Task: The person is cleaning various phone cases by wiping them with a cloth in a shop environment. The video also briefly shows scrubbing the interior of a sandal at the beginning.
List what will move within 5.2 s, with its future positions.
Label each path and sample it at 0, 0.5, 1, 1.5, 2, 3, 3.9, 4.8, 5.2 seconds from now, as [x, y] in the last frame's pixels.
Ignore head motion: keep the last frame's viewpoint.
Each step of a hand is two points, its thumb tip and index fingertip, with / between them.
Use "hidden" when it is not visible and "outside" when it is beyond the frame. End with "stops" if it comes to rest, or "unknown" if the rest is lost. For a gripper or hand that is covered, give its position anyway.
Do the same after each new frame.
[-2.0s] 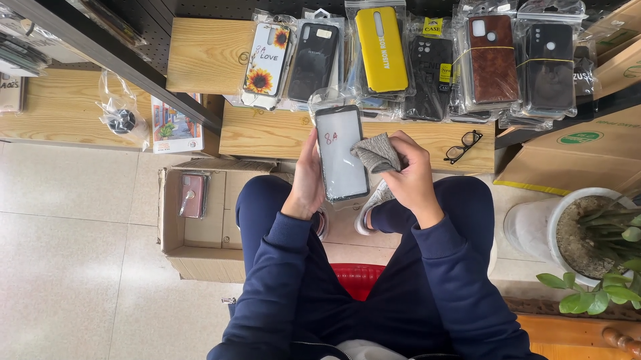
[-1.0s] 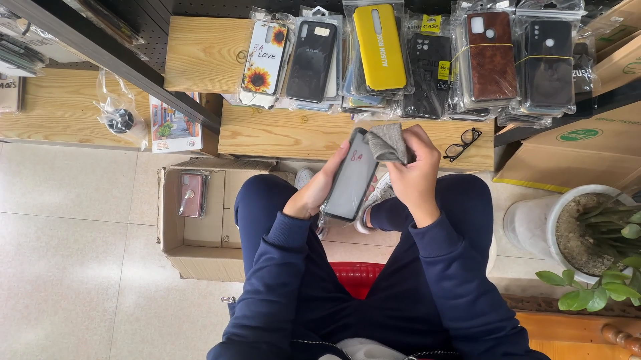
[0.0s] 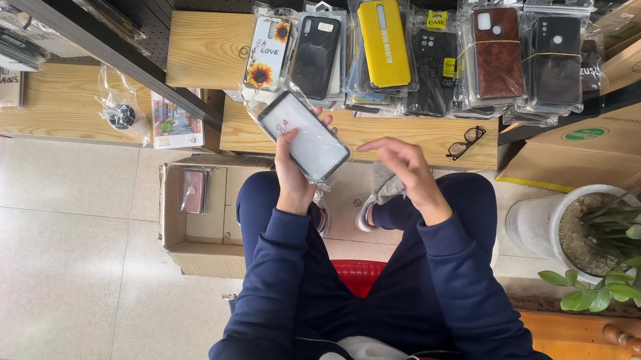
sunflower LOVE phone case in plastic sleeve: [302, 136] [309, 134] [326, 138] [321, 132] [345, 154] [362, 157] [366, 168] stops
gray cleaning cloth: [386, 180] [382, 182] [380, 174] [397, 157] [391, 167] [383, 170] [399, 160] [399, 165] [396, 173]
left hand: [302, 128]/[315, 108] [310, 117]/[305, 108] [321, 126]/[318, 121] [316, 124]/[316, 121] [333, 124]/[341, 133] [359, 141]/[350, 165] [350, 145]/[350, 127] [349, 141]/[344, 130] [348, 134]/[351, 116]
right hand: [386, 143]/[364, 134] [361, 155]/[359, 152] [361, 155]/[364, 157] [390, 136]/[389, 134] [364, 166]/[361, 154] [383, 138]/[382, 153] [384, 138]/[388, 130] [386, 139]/[397, 118] [392, 134]/[389, 146]

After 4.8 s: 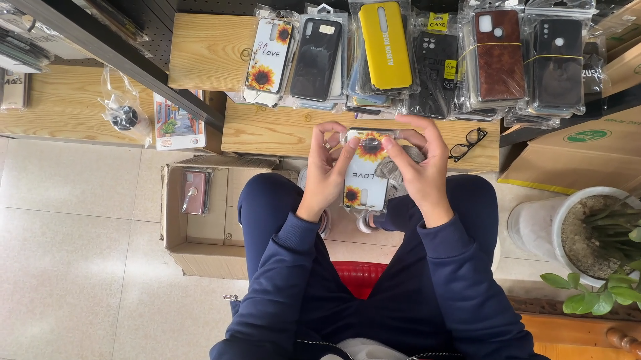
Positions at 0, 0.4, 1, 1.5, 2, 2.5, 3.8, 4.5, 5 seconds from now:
sunflower LOVE phone case in plastic sleeve: [367, 170] [363, 167] [381, 137] [344, 118] [352, 120] [382, 148] [370, 139] [364, 135] [359, 132]
gray cleaning cloth: [399, 165] [396, 174] [406, 161] [385, 166] [402, 134] [412, 131] [370, 164] [376, 160] [377, 158]
left hand: [349, 141]/[344, 130] [348, 134]/[351, 116] [313, 131]/[336, 143] [319, 144]/[349, 126] [327, 151]/[364, 136] [364, 170]/[383, 136] [347, 153]/[370, 163] [338, 146]/[367, 163] [336, 139]/[364, 149]
right hand: [386, 139]/[397, 118] [392, 135]/[389, 147] [380, 147]/[388, 136] [355, 170]/[357, 156] [394, 141]/[413, 116] [412, 132]/[414, 118] [370, 167]/[360, 152] [370, 160]/[363, 148] [370, 160]/[364, 147]

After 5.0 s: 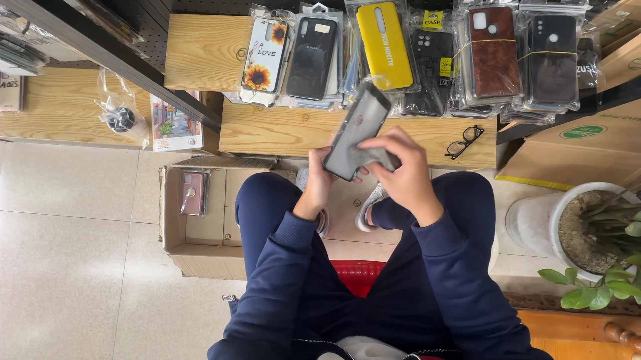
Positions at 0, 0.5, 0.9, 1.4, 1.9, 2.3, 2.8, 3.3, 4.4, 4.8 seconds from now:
sunflower LOVE phone case in plastic sleeve: [358, 131] [362, 135] [359, 130] [382, 149] [369, 143] [357, 128] hidden [241, 150] [267, 129] [267, 129]
gray cleaning cloth: [376, 157] [398, 140] [385, 150] [424, 130] [385, 153] [363, 174] [395, 144] [384, 146] [392, 154] [386, 146]
left hand: [335, 139]/[363, 148] [335, 143]/[369, 147] [328, 142]/[360, 151] [356, 151]/[386, 159] [354, 146]/[379, 153] [338, 122]/[354, 125] [225, 145]/[263, 122] [255, 177]/[250, 162] [247, 131]/[256, 130] [285, 87]/[244, 68]
right hand: [368, 158]/[362, 145] [392, 140]/[390, 127] [378, 153]/[371, 139] [417, 125]/[422, 118] [375, 150]/[375, 141] [361, 177]/[347, 166] [389, 147]/[390, 133] [375, 150]/[375, 136] [381, 157]/[384, 142] [378, 152]/[379, 139]

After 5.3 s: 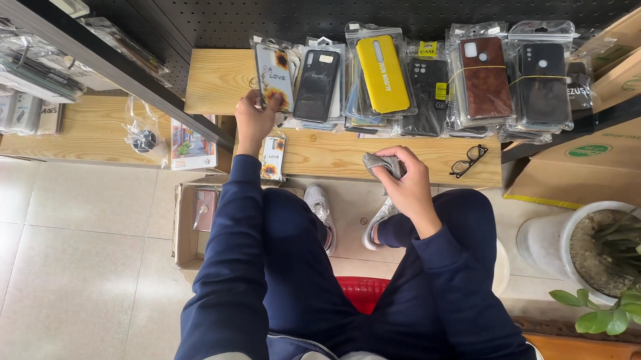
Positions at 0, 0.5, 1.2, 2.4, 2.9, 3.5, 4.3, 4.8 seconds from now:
sunflower LOVE phone case in plastic sleeve: [274, 79] [348, 134] [376, 153] [366, 151] [367, 151] [376, 160] [384, 163] [372, 152]
gray cleaning cloth: [383, 165] [401, 158] [416, 148] [395, 154] [386, 157] [406, 153] [422, 147] [380, 169]
left hand: [279, 99]/[266, 99] [328, 152]/[327, 130] [357, 183]/[365, 174] [344, 175]/[353, 164] [345, 178]/[354, 169] [357, 189]/[367, 183] [366, 195]/[377, 188] [356, 189]/[367, 183]
right hand: [376, 169]/[377, 157] [393, 155]/[397, 145] [414, 145]/[413, 135] [388, 158]/[389, 142] [380, 154]/[381, 140] [398, 149]/[401, 138] [409, 144]/[419, 132] [367, 165]/[368, 154]

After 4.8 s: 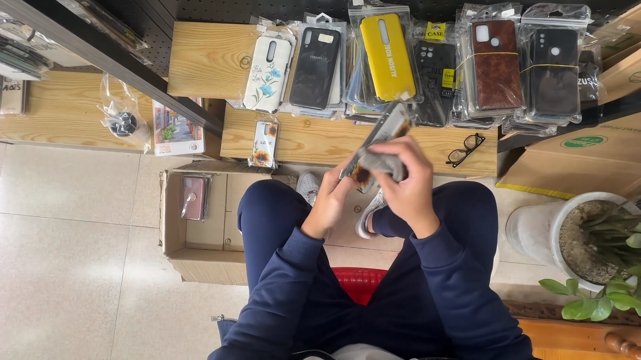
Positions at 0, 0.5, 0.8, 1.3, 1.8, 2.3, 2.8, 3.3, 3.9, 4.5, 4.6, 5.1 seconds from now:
sunflower LOVE phone case in plastic sleeve: [377, 146] [360, 131] [352, 130] [353, 133] [385, 149] [392, 161] [377, 147] [382, 149] [376, 148] [378, 148] [374, 145] [368, 141]
gray cleaning cloth: [383, 164] [366, 177] [378, 166] [384, 162] [441, 138] [441, 138] [388, 165] [403, 155] [391, 159] [417, 144] stops
left hand: [357, 183]/[368, 178] [336, 158]/[347, 134] [326, 158]/[336, 144] [320, 153]/[339, 141] [358, 172]/[373, 154] [373, 181]/[382, 185] [367, 172]/[379, 151] [367, 179]/[378, 159] [364, 175]/[373, 154] [355, 166]/[371, 168] [352, 165]/[368, 166] [338, 159]/[358, 153]
right hand: [370, 160]/[371, 148] [355, 176]/[352, 167] [372, 163]/[365, 153] [371, 159]/[374, 149] [433, 132]/[442, 124] [430, 131]/[440, 124] [377, 161]/[376, 151] [391, 149]/[394, 140] [380, 157]/[379, 145] [404, 138]/[410, 128] stops

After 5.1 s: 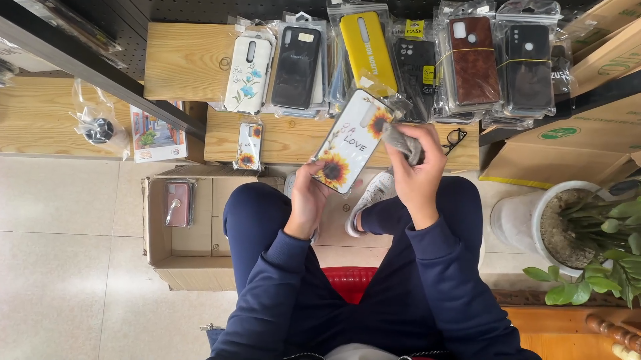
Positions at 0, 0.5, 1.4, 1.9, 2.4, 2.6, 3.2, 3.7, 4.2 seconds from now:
sunflower LOVE phone case in plastic sleeve: [352, 141] [350, 143] [358, 142] [361, 145] [362, 143] [369, 153] [370, 154] [366, 154] [342, 137]
gray cleaning cloth: [403, 142] [400, 143] [389, 148] [394, 145] [376, 160] [405, 145] [414, 139] [420, 137] [385, 148]
left hand: [322, 160]/[342, 154] [316, 161]/[335, 152] [335, 167]/[350, 142] [344, 175]/[355, 144] [347, 175]/[359, 140] [354, 181]/[371, 144] [354, 183]/[371, 153] [350, 181]/[357, 179] [331, 174]/[331, 156]
right hand: [389, 136]/[394, 127] [386, 139]/[391, 129] [375, 143]/[379, 133] [383, 139]/[387, 129] [363, 154]/[362, 145] [393, 137]/[398, 128] [400, 133]/[409, 125] [410, 131]/[416, 121] [371, 144]/[374, 133]

